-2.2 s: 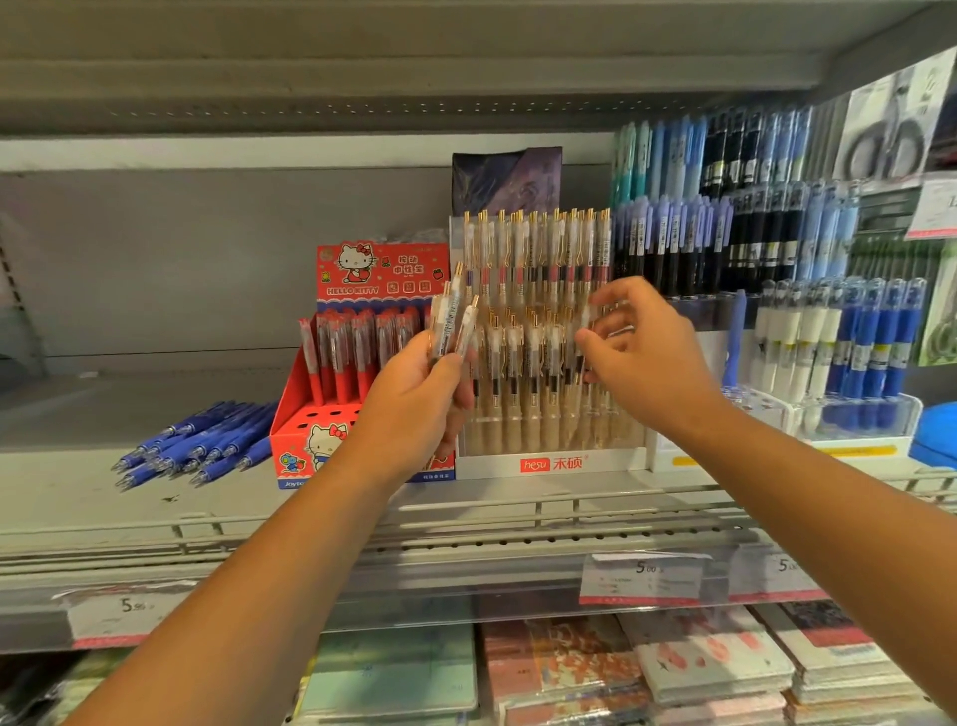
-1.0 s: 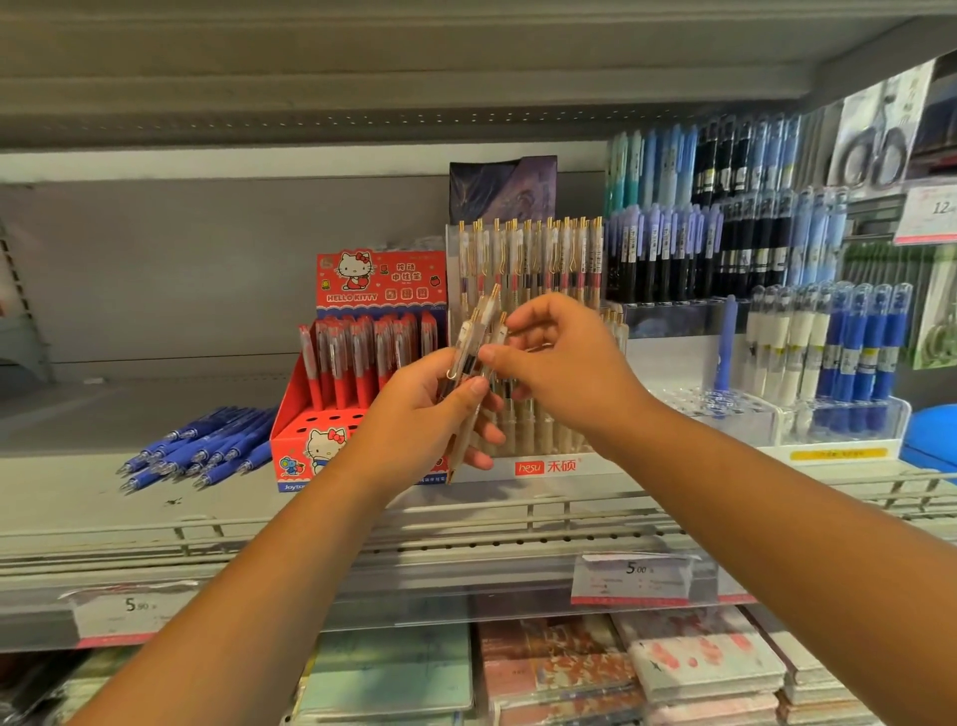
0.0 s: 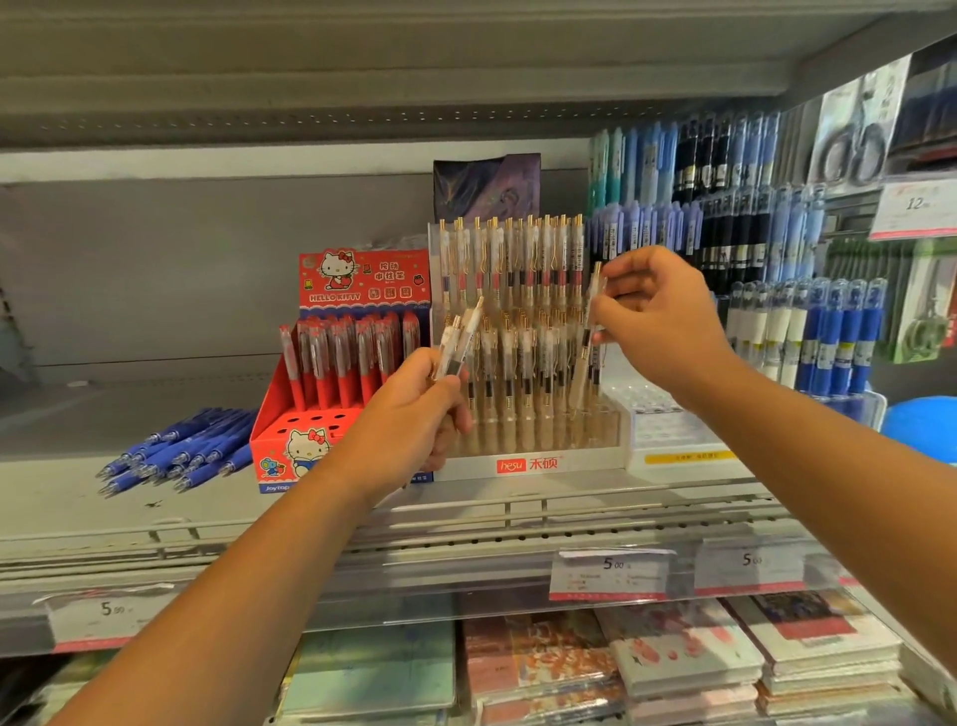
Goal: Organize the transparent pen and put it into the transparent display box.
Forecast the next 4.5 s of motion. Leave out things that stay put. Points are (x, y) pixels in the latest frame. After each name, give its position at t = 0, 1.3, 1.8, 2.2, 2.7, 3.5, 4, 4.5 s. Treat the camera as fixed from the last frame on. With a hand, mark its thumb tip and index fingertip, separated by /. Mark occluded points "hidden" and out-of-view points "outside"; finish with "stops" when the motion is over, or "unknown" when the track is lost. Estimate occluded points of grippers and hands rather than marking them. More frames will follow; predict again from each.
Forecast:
bunch of transparent pens: (450, 367) (468, 383) hidden hidden hidden hidden hidden hidden
transparent pen with gold tip: hidden (484, 365) (555, 354) (600, 335) (594, 375) hidden hidden hidden
transparent pen with gold tip: hidden hidden (466, 376) (466, 392) (457, 406) (479, 391) (595, 329) (616, 333)
left hand: (454, 381)/(469, 380) (474, 395)/(495, 379) (477, 393)/(490, 376) (482, 408)/(475, 367) (467, 396)/(469, 369) (484, 374)/(487, 337) (493, 362)/(443, 289) (488, 370)/(449, 303)
right hand: (597, 299)/(606, 274) (504, 335)/(492, 316) (564, 297)/(570, 281) (608, 276)/(618, 261) (578, 339)/(594, 326) (481, 340)/(503, 312) (609, 281)/(615, 259) (631, 291)/(637, 270)

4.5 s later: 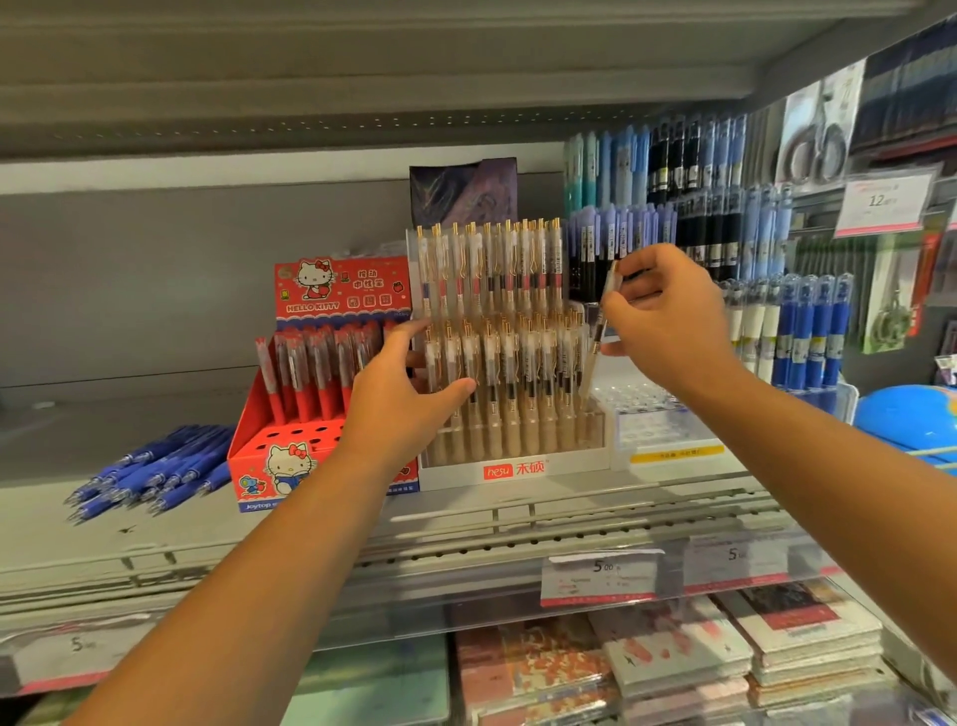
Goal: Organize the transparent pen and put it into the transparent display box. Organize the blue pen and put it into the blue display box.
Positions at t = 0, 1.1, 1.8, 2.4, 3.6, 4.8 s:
transparent pen with gold tip: (597, 335) (577, 378) hidden hidden hidden hidden
bunch of blue pens: (145, 463) (145, 463) (145, 463) (117, 474) (142, 475) (212, 375)
blue pen: hidden hidden hidden hidden (140, 448) (199, 389)
left hand: (471, 377)/(429, 310) (452, 400)/(400, 323) (41, 451)/(48, 410) (156, 436)/(141, 455) (155, 463)/(199, 423) (222, 388)/(254, 358)
right hand: (610, 293)/(615, 272) (561, 361)/(565, 339) (127, 407)/(155, 384) (178, 427)/(191, 434) (196, 428)/(195, 441) (325, 338)/(298, 331)

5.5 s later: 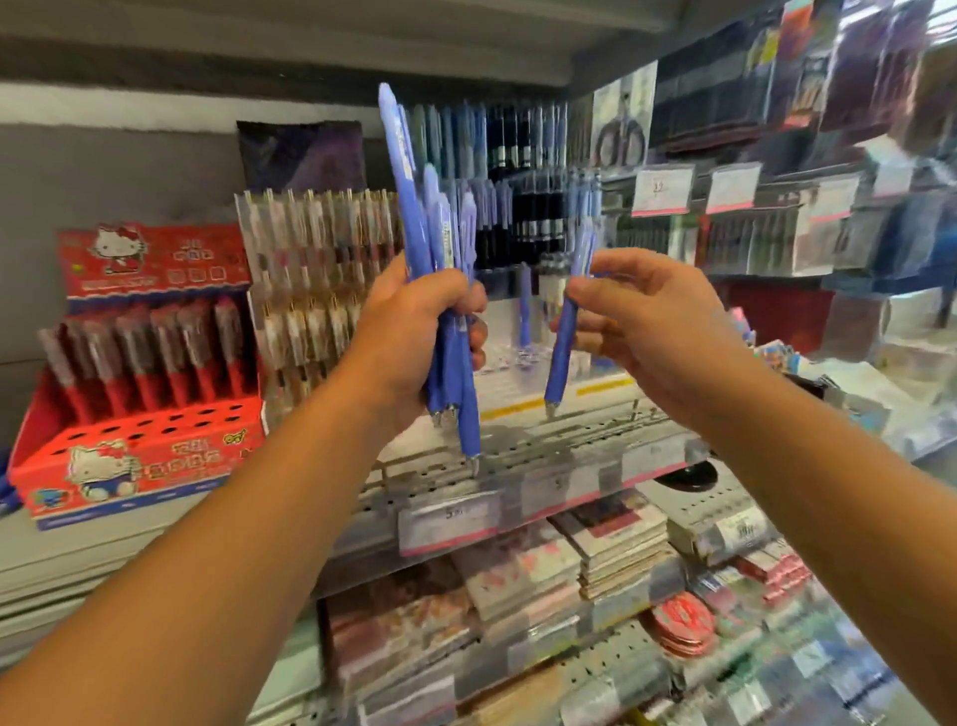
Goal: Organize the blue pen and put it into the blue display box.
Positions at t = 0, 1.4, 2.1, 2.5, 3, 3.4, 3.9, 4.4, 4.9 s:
bunch of blue pens: (443, 299) (429, 309) (431, 317) (431, 314) (427, 309) (426, 309) (426, 307) (429, 309) (432, 314)
blue pen: (568, 320) (482, 304) (514, 295) stops
blue pen: hidden hidden (491, 294) (492, 298) (513, 277) (504, 281) (481, 309) (485, 311) (517, 302)
left hand: (479, 304)/(472, 275) (459, 323)/(452, 281) (463, 327)/(453, 286) (453, 323)/(449, 286) (451, 321)/(448, 292) (448, 320)/(447, 295) (451, 321)/(447, 295) (462, 324)/(451, 301) (461, 325)/(459, 298)
right hand: (567, 284)/(582, 270) (445, 319)/(440, 266) (457, 278)/(456, 288) (464, 271)/(467, 291) (520, 242)/(511, 245) (493, 252)/(485, 246) (472, 288)/(457, 283) (470, 292)/(470, 294) (457, 312)/(455, 300)

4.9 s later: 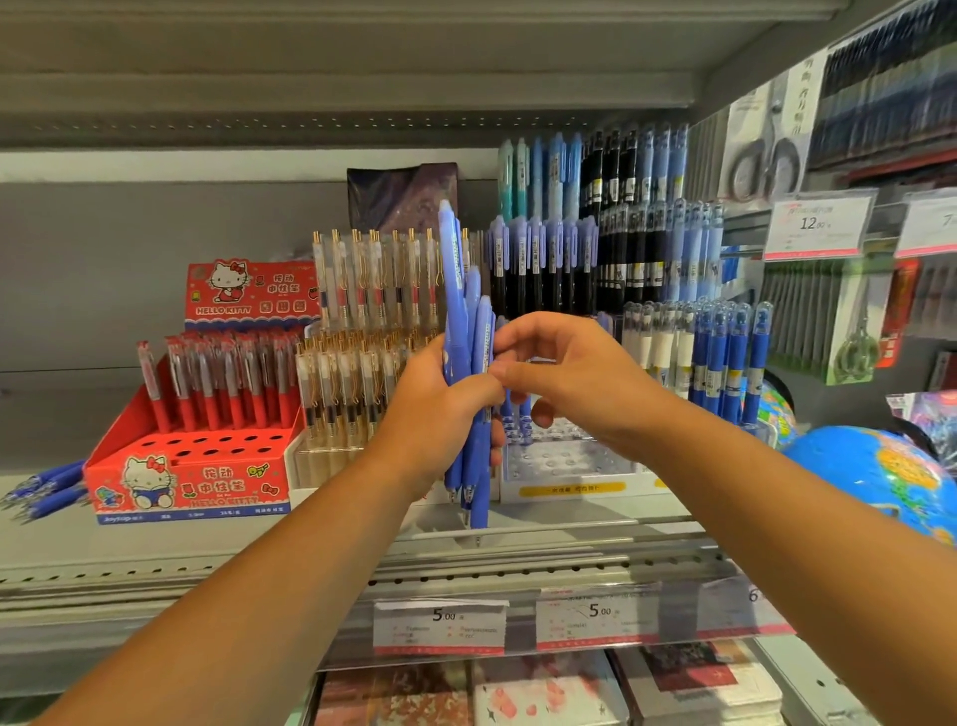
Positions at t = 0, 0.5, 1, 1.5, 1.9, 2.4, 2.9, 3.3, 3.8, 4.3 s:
blue pen: (486, 412) (506, 398) (558, 334) (545, 365) (544, 368) stops
blue pen: hidden hidden hidden hidden hidden (483, 382) (522, 366) (574, 321) (561, 365) (558, 367)
left hand: (499, 383)/(501, 351) (495, 378)/(491, 350) (495, 389)/(490, 367) (498, 392)/(492, 369) (504, 391)/(496, 365) (506, 386)/(508, 354) (500, 358)/(501, 385) (495, 354)/(499, 373) (503, 354)/(508, 385) (502, 350)/(509, 386)
right hand: (490, 369)/(490, 354) (533, 335)/(522, 325) (578, 281)/(569, 265) (564, 327)/(544, 312) (552, 328)/(552, 314) (482, 334)/(491, 318) (530, 305)/(533, 292) (582, 270)/(589, 239) (563, 331)/(564, 304) (553, 312)/(550, 287)

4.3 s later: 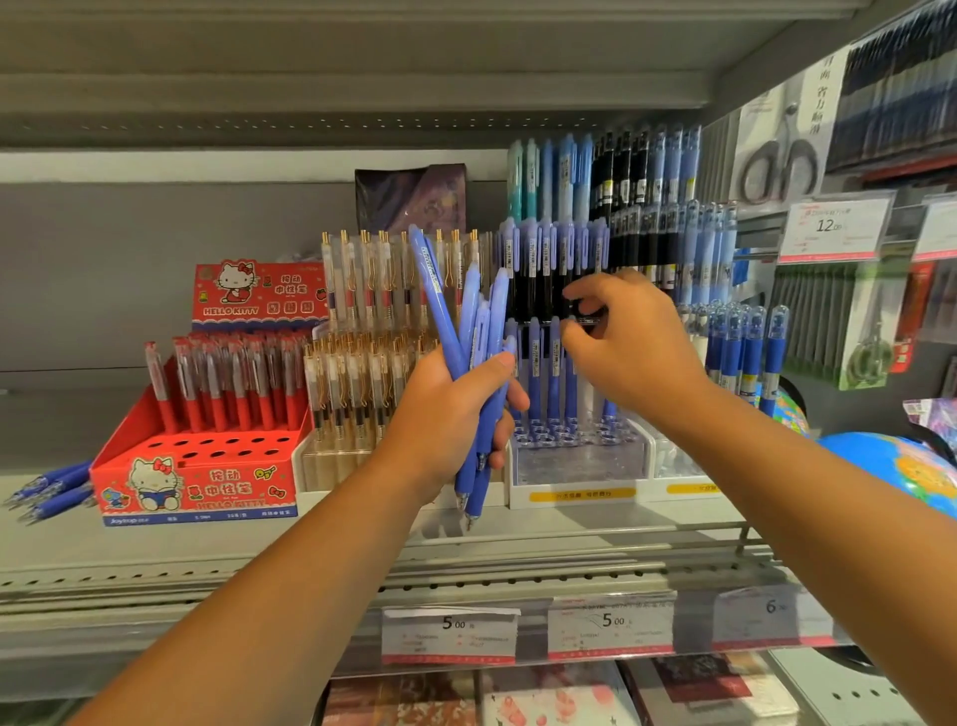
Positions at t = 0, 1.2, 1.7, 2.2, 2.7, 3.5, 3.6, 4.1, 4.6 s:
blue pen: hidden (600, 328) (591, 366) (590, 380) hidden hidden hidden hidden hidden
blue pen: hidden hidden hidden hidden (499, 363) (554, 334) (545, 337) (533, 351) (518, 376)
left hand: (514, 353)/(521, 390) (506, 356)/(510, 348) (508, 358)/(511, 353) (511, 356)/(517, 365) (511, 355)/(520, 366) (490, 348)/(492, 356) (490, 347)/(491, 354) (495, 351)/(498, 356) (499, 351)/(503, 356)
right hand: (564, 315)/(561, 289) (593, 262)/(613, 246) (575, 312)/(594, 300) (608, 327)/(605, 335) (494, 329)/(494, 326) (555, 298)/(571, 275) (543, 306)/(560, 282) (521, 326)/(548, 274) (526, 352)/(512, 314)

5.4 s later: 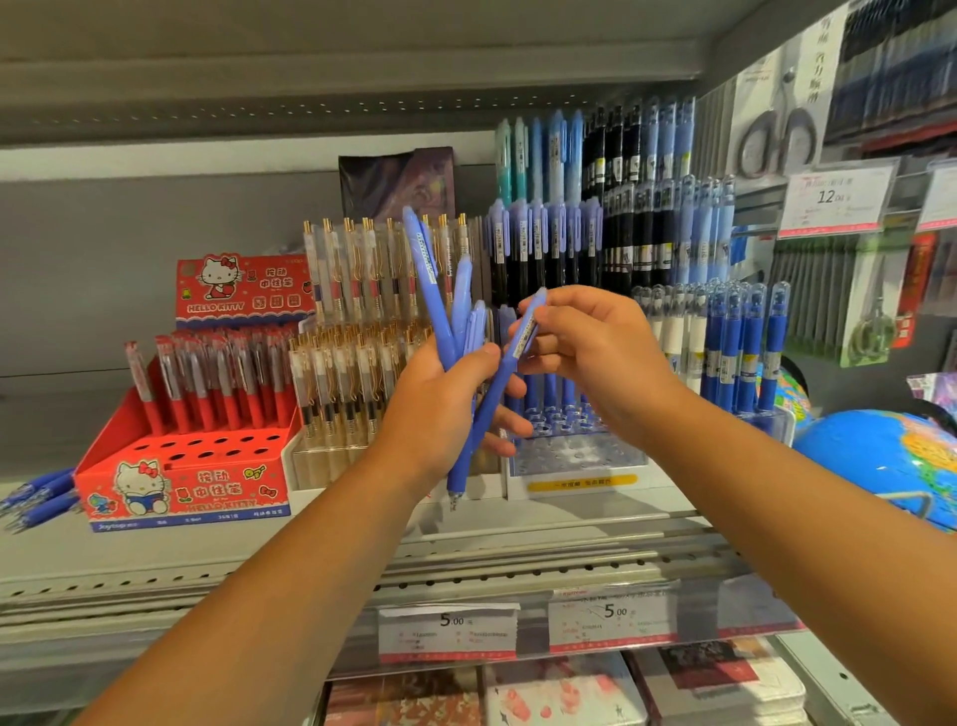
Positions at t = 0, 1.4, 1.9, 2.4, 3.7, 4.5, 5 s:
bunch of blue pens: (456, 344) (466, 351) (479, 346) (467, 343) (472, 341) (482, 341) (487, 329)
blue pen: (498, 389) (534, 363) stops
blue pen: hidden hidden (509, 382) (567, 330) (553, 367) stops
blue pen: hidden hidden hidden hidden hidden (568, 326) (589, 328)
left hand: (494, 346)/(502, 341) (483, 368)/(499, 376) (506, 357)/(520, 368) (494, 356)/(510, 354) (501, 352)/(522, 365) (512, 358)/(525, 382) (517, 347)/(520, 382)
right hand: (534, 313)/(518, 314) (557, 332)/(532, 297) (527, 325)/(519, 303) (590, 270)/(606, 241) (537, 307)/(537, 276) (600, 257)/(618, 248) (590, 265)/(610, 253)

